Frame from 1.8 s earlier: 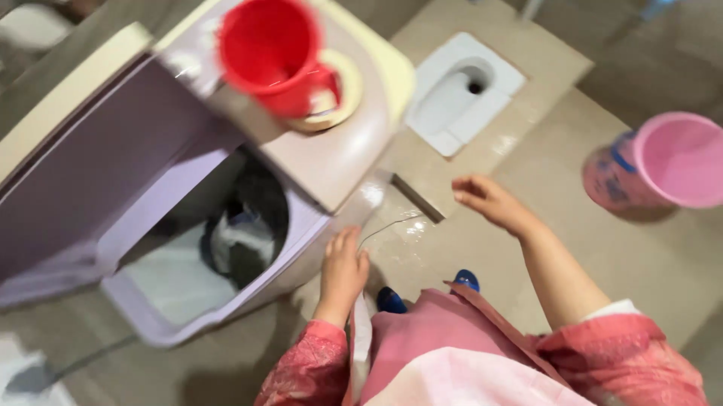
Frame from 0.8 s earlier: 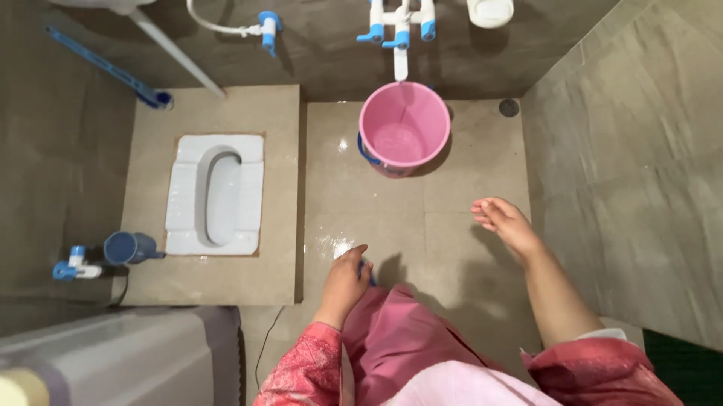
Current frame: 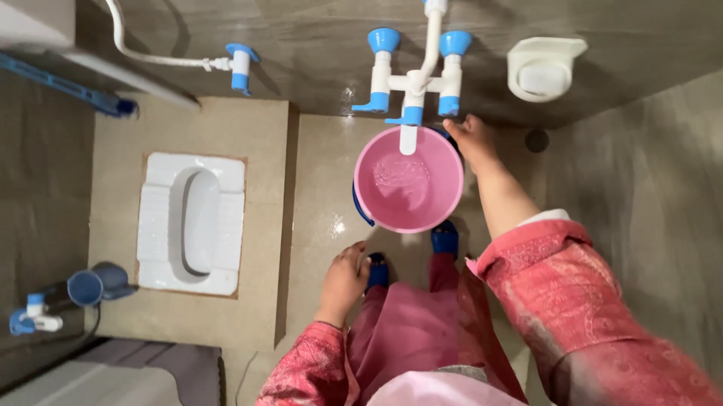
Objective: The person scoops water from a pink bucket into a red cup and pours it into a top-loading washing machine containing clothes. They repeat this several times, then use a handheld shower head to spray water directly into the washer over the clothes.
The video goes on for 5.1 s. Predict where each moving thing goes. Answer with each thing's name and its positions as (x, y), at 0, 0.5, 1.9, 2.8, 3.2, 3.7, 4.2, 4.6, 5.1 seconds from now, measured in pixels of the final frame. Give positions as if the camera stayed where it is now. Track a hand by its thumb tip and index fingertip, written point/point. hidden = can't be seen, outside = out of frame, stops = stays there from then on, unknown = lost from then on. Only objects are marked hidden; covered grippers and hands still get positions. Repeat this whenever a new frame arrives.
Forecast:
left hand: (368, 261)/(366, 244) (384, 230)/(381, 217) (381, 236)/(373, 224) (376, 245)/(365, 233) (378, 245)/(366, 234) (378, 245)/(367, 234) (379, 242)/(367, 231) stops
right hand: (443, 121)/(463, 119) (457, 107)/(456, 109) (479, 173)/(479, 171) (479, 200)/(476, 187) (477, 198)/(473, 184) (478, 196)/(473, 181) stops

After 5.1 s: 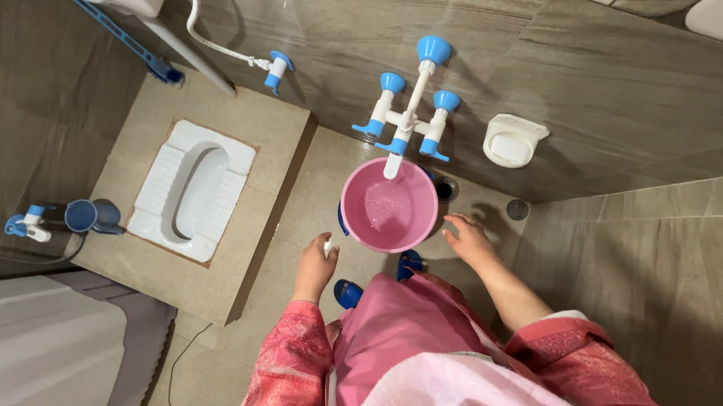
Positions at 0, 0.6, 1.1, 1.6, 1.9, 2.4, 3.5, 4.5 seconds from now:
red plastic mug: hidden hidden hidden outside outside outside outside (375, 285)
left hand: (336, 248)/(330, 234) (332, 254)/(324, 241) (298, 333)/(288, 319) outside outside outside outside (227, 342)/(229, 324)
right hand: (444, 231)/(443, 217) (435, 234)/(433, 218) (379, 263)/(371, 247) (262, 379)/(246, 364) outside outside outside (375, 314)/(399, 299)

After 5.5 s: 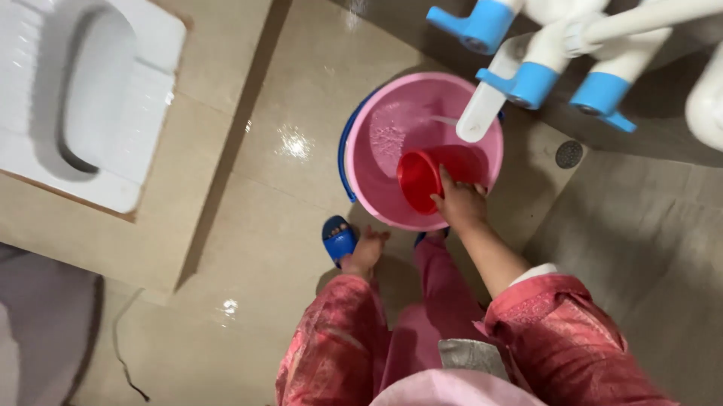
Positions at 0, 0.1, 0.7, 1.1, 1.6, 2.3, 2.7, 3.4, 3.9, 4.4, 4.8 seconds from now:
red plastic mug: (438, 178) (435, 180) (421, 164) (418, 168) (421, 179) (392, 208) (372, 239) outside outside outside outside
pink bucket with blue handle: (423, 150) (423, 150) (415, 163) (417, 171) (421, 176) (387, 190) (415, 179) stops
left hand: (356, 234)/(375, 219) (385, 230)/(372, 222) (378, 208)/(378, 205) (383, 203)/(384, 206) (382, 202)/(380, 203) (320, 224)/(319, 216) (320, 320)/(319, 306) outside outside outside outside
right hand: (433, 195)/(442, 166) (428, 195)/(436, 167) (434, 192)/(417, 182) (405, 186)/(419, 172) (416, 201)/(414, 193) (412, 219)/(404, 187) (408, 250)/(393, 218) outside outside unknown

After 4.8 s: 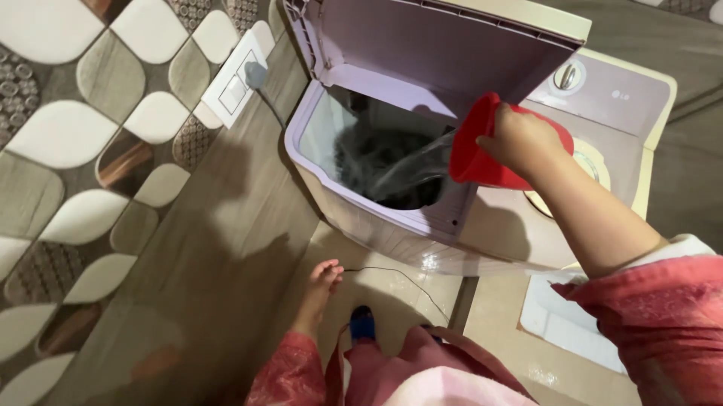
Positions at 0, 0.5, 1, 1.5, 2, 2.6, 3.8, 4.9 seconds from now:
red plastic mug: (506, 144) (510, 132) (498, 130) (607, 285) outside outside outside outside
left hand: (339, 267)/(338, 261) (339, 260)/(337, 249) (348, 259)/(347, 250) (409, 278)/(411, 272) (528, 389)/(525, 379) outside outside outside
right hand: (478, 142)/(504, 120) (468, 131)/(472, 112) (463, 154)/(469, 120) (654, 321)/(674, 306) outside outside outside outside

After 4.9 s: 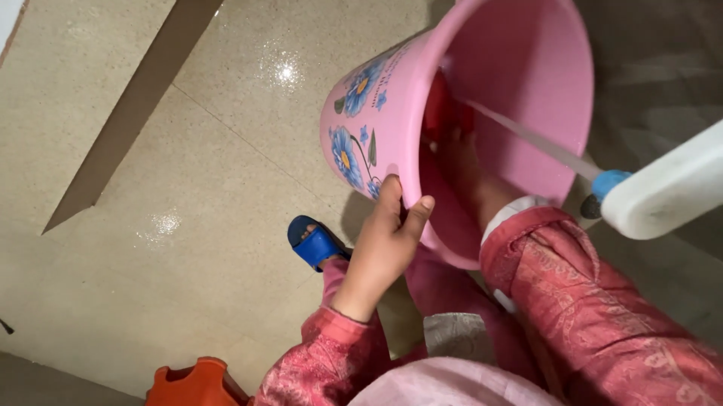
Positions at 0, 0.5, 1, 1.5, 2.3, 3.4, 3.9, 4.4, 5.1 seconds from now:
red plastic mug: (445, 111) (446, 126) (436, 167) (406, 186) outside hidden hidden hidden hidden
pink bucket with blue handle: (469, 122) (472, 140) (479, 157) (432, 139) (372, 55) stops
left hand: (432, 187)/(415, 190) (419, 205)/(402, 211) (413, 208)/(398, 210) (311, 229)/(310, 217) outside outside outside outside outside
right hand: (444, 157)/(436, 139) (435, 138)/(437, 123) (440, 151)/(446, 143) (436, 207)/(431, 187) outside unknown

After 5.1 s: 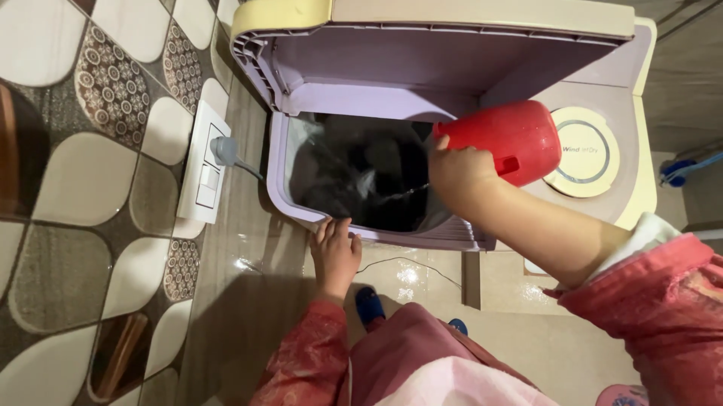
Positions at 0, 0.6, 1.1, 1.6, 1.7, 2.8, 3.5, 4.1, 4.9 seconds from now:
red plastic mug: (499, 144) (583, 222) outside outside outside outside outside outside outside
pink bucket with blue handle: (621, 397) (621, 397) (621, 397) (621, 397) (621, 397) (621, 397) (621, 397) outside outside
left hand: (357, 238)/(349, 221) (373, 242)/(373, 225) (518, 317)/(526, 304) outside outside outside outside outside outside
right hand: (449, 167)/(452, 138) (649, 235)/(642, 213) outside outside outside outside outside outside outside

